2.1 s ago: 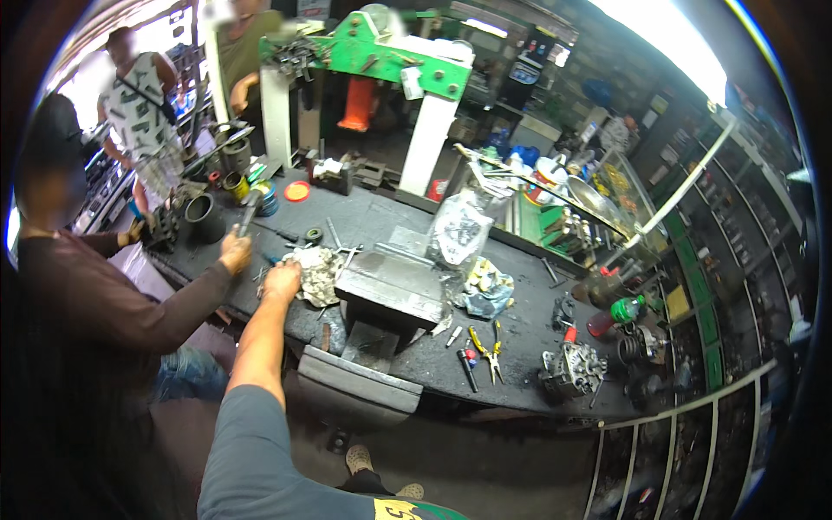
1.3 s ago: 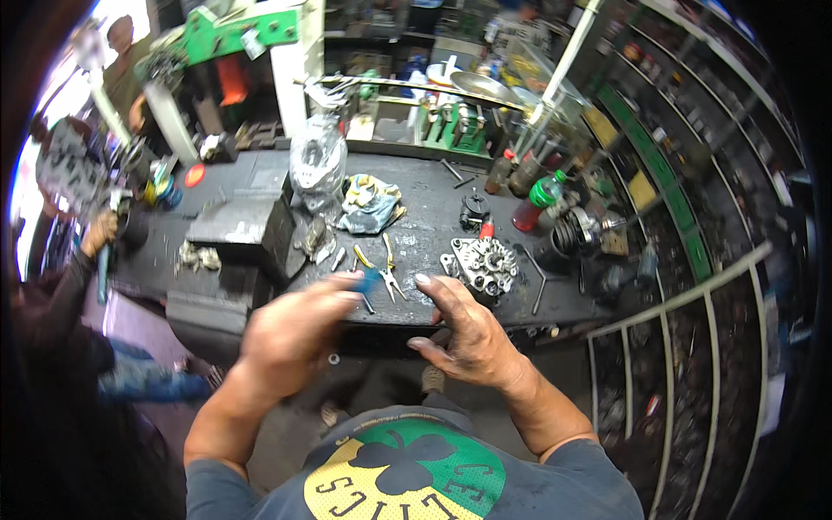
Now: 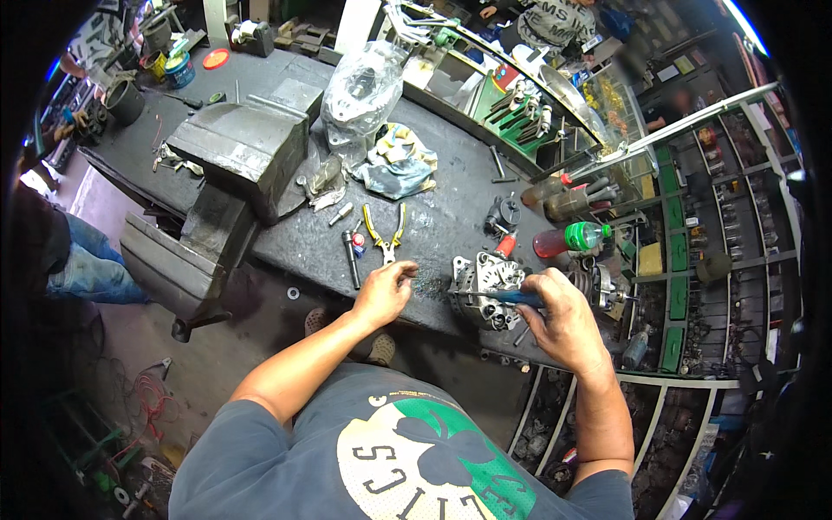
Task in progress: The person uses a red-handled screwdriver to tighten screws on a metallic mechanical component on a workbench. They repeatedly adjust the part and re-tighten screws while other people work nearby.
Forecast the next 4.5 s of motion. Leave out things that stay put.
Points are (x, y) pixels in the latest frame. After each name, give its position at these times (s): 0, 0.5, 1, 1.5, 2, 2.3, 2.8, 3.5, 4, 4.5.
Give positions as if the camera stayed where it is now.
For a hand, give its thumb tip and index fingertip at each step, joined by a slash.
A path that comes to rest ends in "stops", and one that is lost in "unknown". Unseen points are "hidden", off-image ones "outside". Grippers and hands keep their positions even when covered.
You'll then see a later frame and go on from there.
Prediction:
blue-handled screwdriver: (511, 296) (515, 298) (529, 283) (529, 280) (523, 288) (519, 285) (525, 302) (512, 289) stops
left hand: (406, 282)/(412, 267) (383, 298)/(388, 281) (508, 296)/(535, 245) (505, 294)/(539, 257) (502, 303)/(532, 266) (500, 303)/(534, 262) (508, 299)/(527, 267) (498, 302)/(525, 270) (500, 303)/(522, 275) (505, 305)/(524, 276)

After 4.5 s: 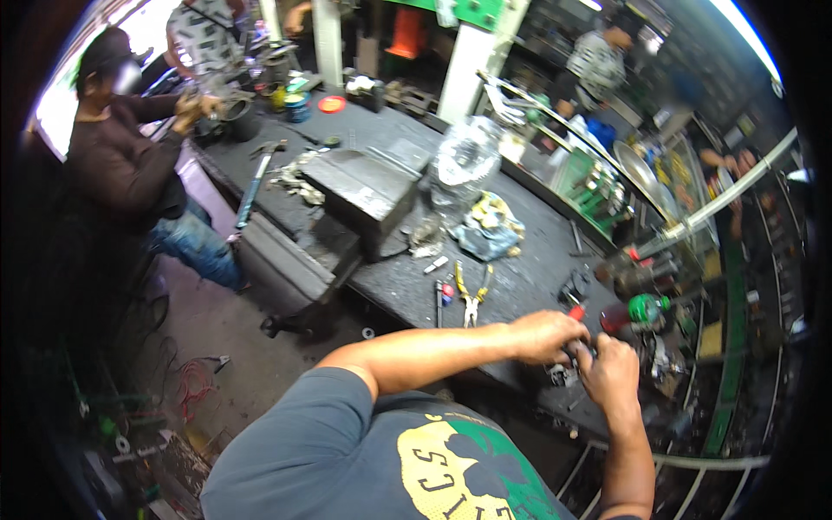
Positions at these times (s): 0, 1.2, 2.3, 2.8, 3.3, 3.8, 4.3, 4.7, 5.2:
blue-handled screwdriver: (578, 348) hidden (572, 372) (570, 386) (581, 377) (564, 385) (573, 390) (620, 392) (627, 376)
silver metal alternator: (562, 368) hidden (544, 351) (537, 354) (539, 356) (536, 355) (536, 362) (539, 359) (541, 354)
left hand: (567, 362)/(587, 338) (543, 343)/(558, 327) (519, 372)/(561, 336) (518, 370)/(546, 335) (520, 371)/(553, 339) (521, 369)/(549, 337) (522, 366)/(552, 341) (522, 382)/(559, 336) (525, 382)/(560, 333)
right hand: (578, 353)/(595, 350) (560, 344)/(567, 331) (559, 376)/(568, 364) (551, 382)/(562, 349) (558, 384)/(565, 352) (551, 404)/(539, 378) (555, 405)/(552, 385) (612, 385)/(614, 372) (630, 364)/(624, 359)

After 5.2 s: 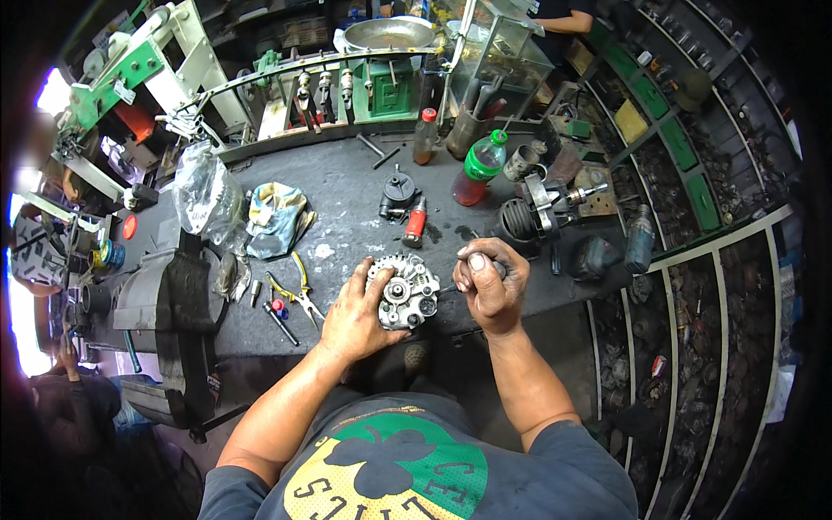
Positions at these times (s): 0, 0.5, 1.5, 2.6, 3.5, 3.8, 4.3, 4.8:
blue-handled screwdriver: (481, 274) (476, 323) (476, 302) (470, 278) (448, 273) (435, 268) (454, 287) (447, 277)
silver metal alternator: (403, 292) (404, 292) (405, 292) (399, 295) (404, 324) (396, 305) (398, 306) (389, 304)
left hand: (400, 336)/(390, 268) (403, 332)/(392, 267) (404, 333)/(393, 268) (412, 327)/(386, 258) (442, 299)/(456, 247) (421, 275)/(416, 257) (382, 230)/(376, 187) (453, 281)/(455, 256)
right hand: (473, 258)/(460, 257) (458, 333)/(446, 324) (466, 301)/(458, 295) (473, 296)/(473, 263) (438, 290)/(465, 257) (442, 289)/(457, 256) (452, 297)/(456, 270) (447, 279)/(477, 264)

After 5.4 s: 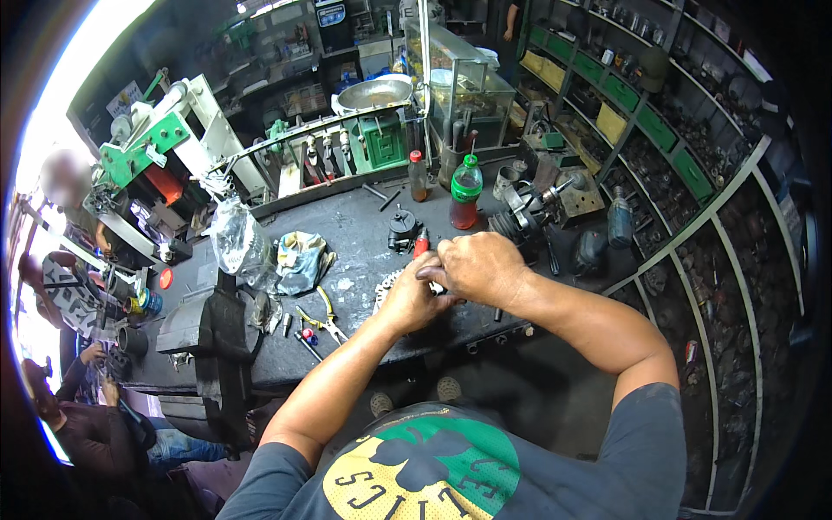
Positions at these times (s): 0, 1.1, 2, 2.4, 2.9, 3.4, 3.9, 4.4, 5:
blue-handled screwdriver: (439, 283) (447, 280) (449, 277) (444, 286) (442, 274) (446, 285) (453, 282) (439, 283) (431, 263)
left hand: (455, 286)/(451, 258) (450, 293)/(448, 263) (447, 294)/(447, 275) (441, 299)/(441, 278) (434, 295)/(435, 255) (431, 335)/(404, 275) (433, 331)/(409, 275) (427, 333)/(403, 276) (421, 332)/(398, 277)
right hand: (432, 279)/(454, 261) (444, 297)/(445, 262) (438, 292)/(447, 264) (440, 291)/(447, 267) (455, 286)/(453, 264) (448, 297)/(443, 273) (445, 282)/(463, 262) (444, 291)/(437, 268) (428, 290)/(419, 277)

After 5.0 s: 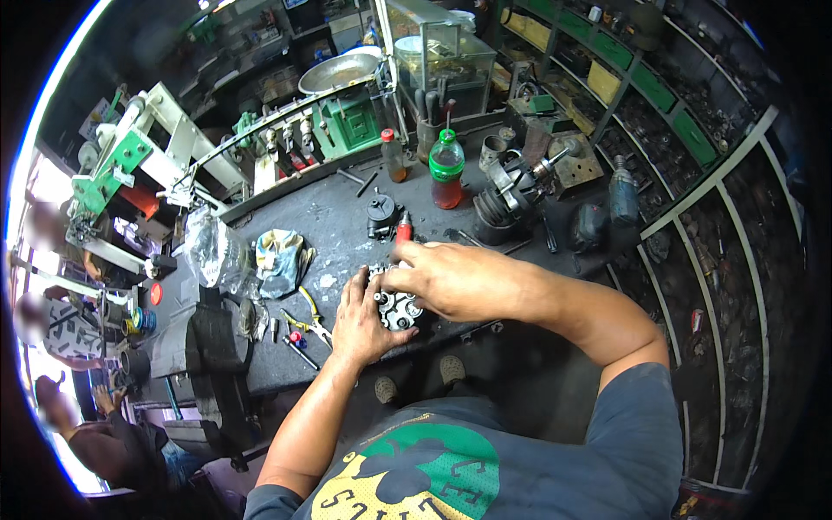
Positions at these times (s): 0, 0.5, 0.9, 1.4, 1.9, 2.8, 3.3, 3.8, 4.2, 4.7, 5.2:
blue-handled screwdriver: (406, 266) (423, 283) (430, 283) (417, 288) (440, 278) (432, 274) (444, 282) (427, 283) (434, 294) (427, 303) (432, 302)
left hand: (409, 329)/(378, 273) (417, 329)/(388, 270) (422, 327)/(390, 268) (422, 328)/(390, 269) (420, 331)/(389, 275) (423, 332)/(392, 273) (429, 334)/(398, 274) (422, 337)/(392, 277) (418, 342)/(391, 281) (417, 341)/(388, 287) (420, 342)/(389, 287)
right hand: (404, 297)/(394, 284) (425, 282)/(426, 257) (432, 275)/(444, 257) (434, 294)/(410, 269) (444, 287)/(433, 266) (438, 286)/(398, 257) (455, 295)/(423, 294) (415, 293)/(396, 292) (431, 319)/(393, 322) (411, 325)/(386, 317) (414, 316)/(394, 306)

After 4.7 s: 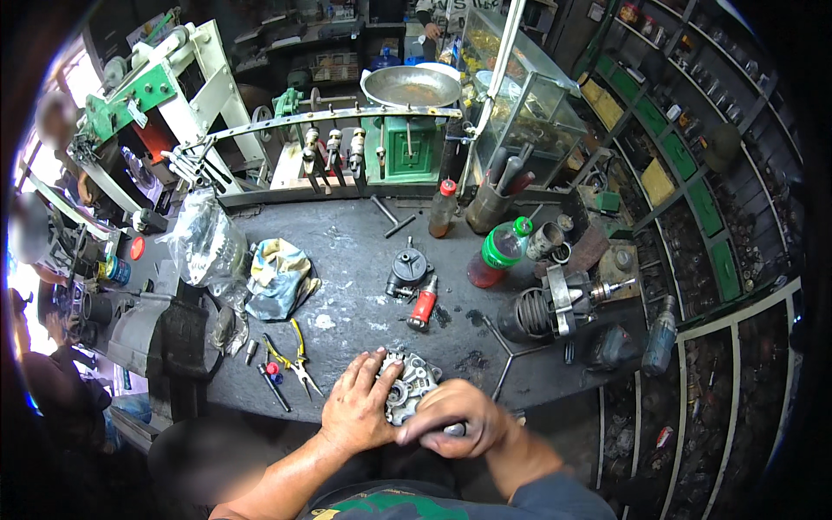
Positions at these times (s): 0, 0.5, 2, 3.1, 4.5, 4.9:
blue-handled screwdriver: (450, 428) (456, 428) (473, 382) (462, 362) (473, 366) (467, 363)
silver metal alternator: (408, 386) (407, 388) (391, 384) (376, 370) stops
left hand: (409, 425)/(396, 364) (412, 428)/(397, 365) (410, 421)/(394, 350) (459, 375)/(452, 335) (472, 378)/(474, 339) (471, 374)/(471, 340)
right hand: (423, 442)/(400, 431) (430, 434)/(413, 423) (453, 369)/(440, 357) (461, 391)/(452, 359) (461, 405)/(461, 377) (469, 374)/(477, 351)

